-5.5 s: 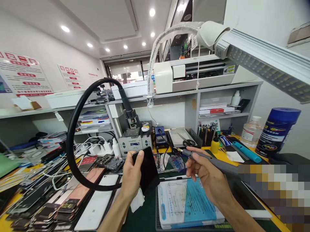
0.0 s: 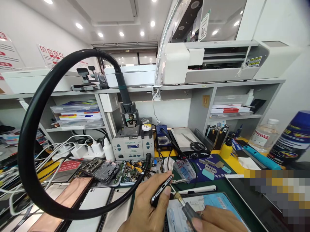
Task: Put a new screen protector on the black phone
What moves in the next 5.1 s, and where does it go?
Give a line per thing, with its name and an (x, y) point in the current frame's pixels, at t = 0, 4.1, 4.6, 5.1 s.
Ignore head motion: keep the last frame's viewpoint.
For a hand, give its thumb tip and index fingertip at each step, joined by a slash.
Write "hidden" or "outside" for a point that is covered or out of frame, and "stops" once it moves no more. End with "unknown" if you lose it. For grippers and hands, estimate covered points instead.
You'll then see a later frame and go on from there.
gray rotary tool: hidden hidden (200, 225) (241, 202)

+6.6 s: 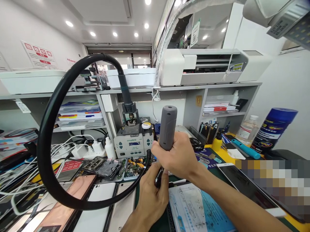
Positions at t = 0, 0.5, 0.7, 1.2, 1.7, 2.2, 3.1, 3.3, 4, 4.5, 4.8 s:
black phone: (159, 179) (159, 179) (159, 179) (159, 179) (159, 178) (156, 173) (159, 178) (159, 178) (176, 214) (182, 225) (181, 223)
gray rotary tool: (167, 137) (165, 137) (165, 137) (165, 138) (168, 136) (210, 130) (220, 152) (229, 149) (218, 175) (220, 189) (229, 165)
left hand: (165, 171)/(170, 168) (165, 171)/(170, 172) (165, 172)/(169, 172) (166, 172)/(170, 168) (166, 171)/(170, 165) (160, 167)/(158, 164) (158, 167)/(154, 162) (159, 166)/(154, 166) (183, 176)/(179, 174) (194, 194)/(194, 198) (194, 194)/(190, 196)
right hand: (154, 145)/(171, 152) (155, 145)/(171, 152) (155, 145)/(171, 152) (153, 146)/(170, 153) (158, 143)/(175, 150) (193, 132)/(211, 146) (204, 148)/(215, 162) (208, 143)/(203, 147) (200, 170)/(197, 156) (193, 189)/(191, 170) (205, 159)/(197, 150)

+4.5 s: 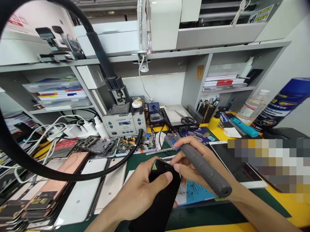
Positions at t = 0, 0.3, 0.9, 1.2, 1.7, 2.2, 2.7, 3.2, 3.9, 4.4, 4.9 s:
black phone: (157, 198) (157, 196) (150, 197) (149, 204) (148, 202) (150, 203) (151, 202) (152, 203) (153, 202) (152, 202) (157, 176)
gray rotary tool: (202, 168) (218, 144) (194, 131) (190, 132) (172, 139) stops
left hand: (174, 172)/(175, 174) (174, 172)/(172, 172) (172, 172)/(176, 166) (174, 176)/(179, 167) (175, 182)/(170, 175) (174, 180)/(172, 179) (170, 175)/(172, 180) (169, 173)/(171, 182) (170, 175)/(171, 180) (173, 178)/(174, 178) (169, 182)/(161, 162)
right hand: (174, 167)/(176, 149) (192, 138)/(186, 128) (200, 136)/(198, 130) (194, 135)/(198, 133) (179, 141)/(180, 137) (167, 177)/(161, 168) (166, 178)/(162, 175) (168, 177)/(163, 173) (166, 176)/(163, 175) (172, 182)/(162, 174) (170, 171)/(164, 158)

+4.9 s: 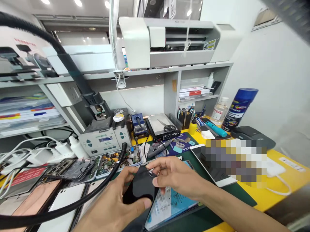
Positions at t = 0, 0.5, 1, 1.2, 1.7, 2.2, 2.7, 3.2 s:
black phone: (139, 193) (149, 196) (155, 196) (155, 198) (155, 194) (151, 197) stops
small metal blade: hidden hidden hidden (180, 145) (179, 173) (174, 181) stops
left hand: (151, 197)/(144, 176) (149, 213)/(150, 175) (163, 216)/(164, 183) (159, 212)/(165, 183) (167, 210)/(172, 190) (166, 207)/(176, 194) (167, 204)/(176, 194) (168, 203)/(176, 193)
right hand: (151, 185)/(146, 171) (182, 137)/(182, 135) (178, 142)/(179, 139) (178, 142)/(178, 140) (177, 173)/(180, 176) (173, 181)/(179, 185) (173, 180)/(179, 188) (173, 179)/(178, 187)

